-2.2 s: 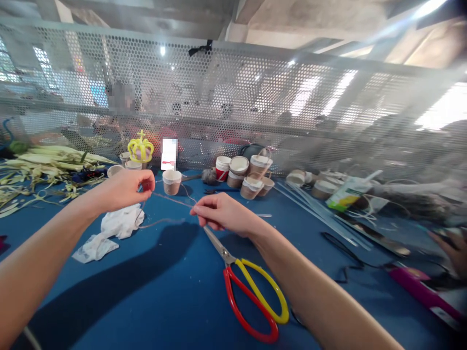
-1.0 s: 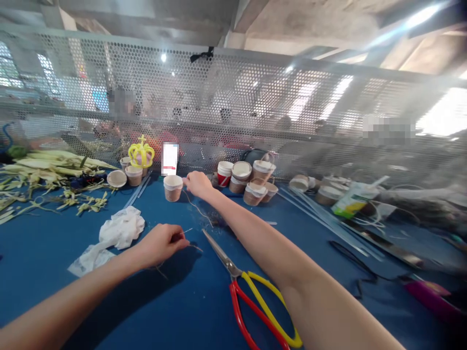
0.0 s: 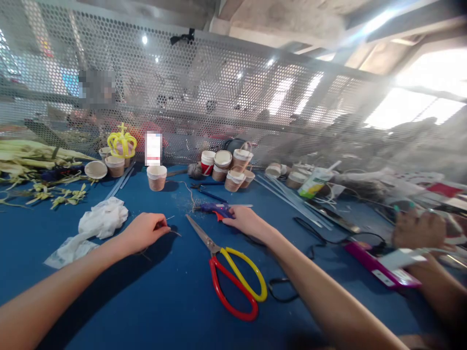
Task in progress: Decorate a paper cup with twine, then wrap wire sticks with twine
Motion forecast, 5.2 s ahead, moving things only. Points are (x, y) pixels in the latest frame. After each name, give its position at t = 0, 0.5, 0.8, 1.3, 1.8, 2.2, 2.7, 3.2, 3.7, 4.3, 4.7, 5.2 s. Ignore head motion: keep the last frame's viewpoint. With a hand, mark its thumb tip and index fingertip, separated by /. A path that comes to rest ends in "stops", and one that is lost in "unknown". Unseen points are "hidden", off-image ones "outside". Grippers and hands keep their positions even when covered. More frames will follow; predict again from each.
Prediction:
blue hot glue gun: (217, 209) (212, 209) (212, 209) (216, 210) (219, 197) (227, 201) (227, 222) (228, 226) stops
thin wire stick: (169, 219) (171, 225) (171, 225) (169, 219) (164, 202) (171, 204) (176, 206) stops
short cut piece of twine: (157, 241) (156, 237) (155, 235) (151, 251) (145, 244) (156, 250) (168, 250) stops
loose strand of the twine ball: (191, 194) (186, 186) (181, 172) (181, 181) stops
left hand: (170, 228)/(165, 233) (168, 232)/(165, 235) (169, 232)/(165, 234) (170, 227)/(164, 232) (172, 211)/(167, 218) (175, 213)/(181, 218) (177, 210)/(183, 221) (176, 211)/(183, 220) (179, 210)/(184, 221) (177, 211)/(183, 221) stops
right hand: (223, 216)/(229, 217) (186, 188)/(188, 187) (180, 173)/(182, 172) (217, 201)/(222, 206) (224, 210)/(225, 203) (213, 212)/(210, 217) (211, 232)/(208, 238) (212, 233)/(210, 238) (210, 227)/(212, 234) (211, 227)/(208, 234) (212, 227)/(209, 232) (213, 224)/(211, 233)

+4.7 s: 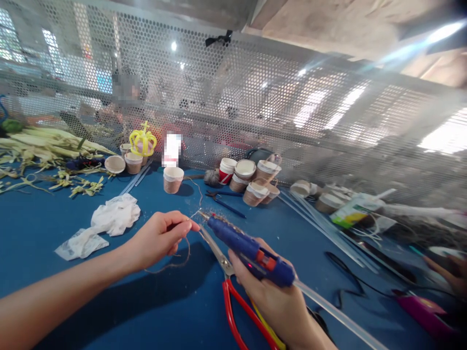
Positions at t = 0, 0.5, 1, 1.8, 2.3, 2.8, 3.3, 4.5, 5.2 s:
blue hot glue gun: (250, 252) (252, 251) (252, 252) (256, 251) (253, 250) (260, 248) (260, 242) (241, 209) (232, 219)
thin wire stick: (193, 215) (194, 214) (194, 215) (195, 214) (195, 215) (196, 214) (196, 213) (179, 200) (182, 203)
short cut piece of twine: (180, 266) (180, 265) (180, 265) (180, 266) (180, 267) (182, 270) (181, 274) (162, 266) (163, 266)
left hand: (194, 222)/(198, 233) (193, 224)/(197, 234) (193, 225)/(198, 235) (192, 224)/(198, 234) (193, 225)/(198, 235) (198, 223)/(200, 236) (197, 224)/(202, 239) (184, 205)/(189, 216) (185, 210)/(192, 218)
right hand: (236, 249)/(230, 254) (238, 246)/(233, 255) (238, 247)/(232, 255) (240, 251)/(226, 254) (235, 248)/(231, 255) (237, 258)/(231, 254) (238, 250)/(232, 260) (236, 215)/(239, 223) (239, 222)/(244, 231)

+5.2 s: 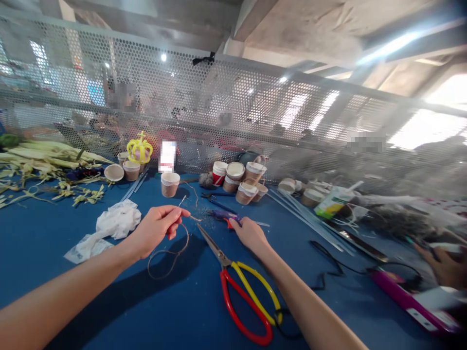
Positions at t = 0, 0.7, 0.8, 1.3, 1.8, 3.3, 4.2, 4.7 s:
blue hot glue gun: (226, 217) (236, 219) stops
thin wire stick: (181, 203) (180, 211) (180, 212) (217, 205) (212, 211) (205, 228) (203, 230) (200, 232)
short cut piece of twine: (168, 259) (175, 256) (176, 256) (157, 256) (161, 255) (159, 257) (156, 272) (157, 273)
left hand: (184, 209)/(190, 216) (185, 216)/(187, 227) (187, 217)/(190, 228) (187, 213)/(193, 215) (190, 223)/(199, 227) (188, 224)/(196, 233) (198, 235)/(192, 238) (195, 233)/(192, 238)
right hand: (232, 219)/(237, 227) (182, 212)/(181, 211) (182, 211)/(182, 213) (218, 209)/(217, 218) (215, 219)/(212, 220) (211, 226)/(205, 238) (206, 231)/(204, 246) (204, 232)/(203, 248)

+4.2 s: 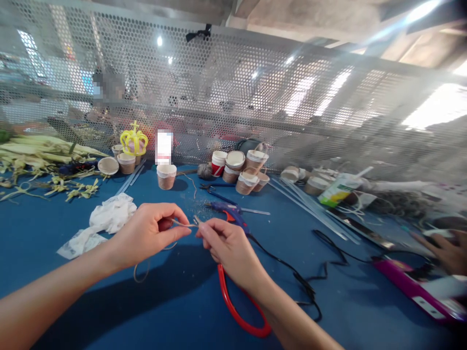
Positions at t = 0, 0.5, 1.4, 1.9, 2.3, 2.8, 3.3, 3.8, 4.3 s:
thin wire stick: (197, 223) (194, 224) (194, 226) (196, 226) (196, 227) (194, 229) (193, 233) (197, 227) (191, 234)
right hand: (200, 223)/(199, 239) (198, 225)/(197, 241) (197, 227)/(200, 243) (200, 223)/(197, 241) (198, 224)/(198, 244) (196, 227)/(199, 245) (195, 230)/(200, 249) (200, 226)/(203, 243) (197, 234)/(202, 250)

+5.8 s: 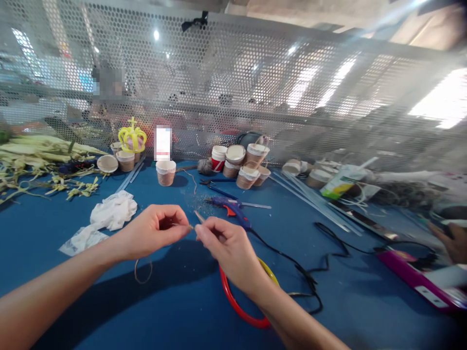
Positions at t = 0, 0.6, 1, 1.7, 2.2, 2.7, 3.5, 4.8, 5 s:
thin wire stick: (194, 228) (191, 232) (193, 229) (192, 235) (195, 225) (188, 239) (194, 228) (199, 224) (198, 222)
short cut piece of twine: (147, 270) (134, 268) (143, 256) (187, 236) (133, 265) (153, 277) (167, 277) (192, 275) (194, 272)
left hand: (190, 228)/(183, 236) (184, 228)/(183, 233) (191, 223)/(185, 230) (186, 233)/(185, 239) (190, 228)/(184, 239) (183, 236)/(180, 244) (189, 235)/(188, 240) (195, 225)/(193, 230) (196, 224)/(193, 227)
right hand: (198, 226)/(203, 243) (195, 233)/(199, 249) (198, 227)/(202, 243) (197, 233)/(198, 248) (199, 225)/(202, 240) (192, 240)/(197, 254) (199, 229)/(200, 241) (202, 225)/(198, 233) (201, 227)/(195, 231)

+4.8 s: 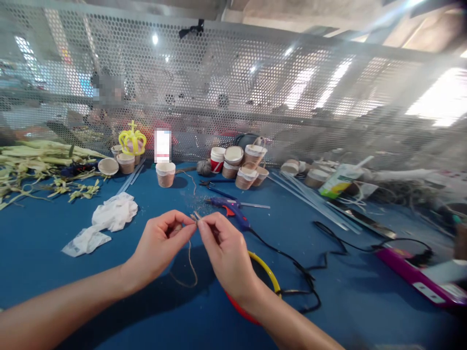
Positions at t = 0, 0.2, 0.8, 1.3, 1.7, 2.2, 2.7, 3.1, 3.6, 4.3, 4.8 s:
thin wire stick: (197, 223) (196, 221) (195, 222) (194, 221) (184, 271) (181, 288) (175, 276) (178, 273) (170, 268) (172, 270) (170, 264)
short cut piece of twine: (191, 272) (193, 270) (194, 268) (189, 271) (179, 272) (177, 279) (176, 276) (178, 273) (166, 273) stops
left hand: (194, 224)/(191, 229) (194, 223)/(192, 227) (194, 222)/(189, 228) (194, 223)/(190, 228) (191, 222)/(180, 227) (195, 241)/(185, 244) (198, 239)/(183, 244) (197, 232)/(184, 241) (192, 228)/(183, 237) (191, 229)/(186, 234) (193, 231)/(188, 237)
right hand: (200, 224)/(196, 232) (199, 225)/(193, 230) (195, 230)/(194, 237) (189, 233)/(195, 238) (211, 210)/(213, 218) (197, 229)/(188, 232) (193, 228)/(199, 237) (207, 208)/(192, 221) (206, 205)/(213, 229) (190, 218)/(192, 227) (192, 218)/(195, 227)

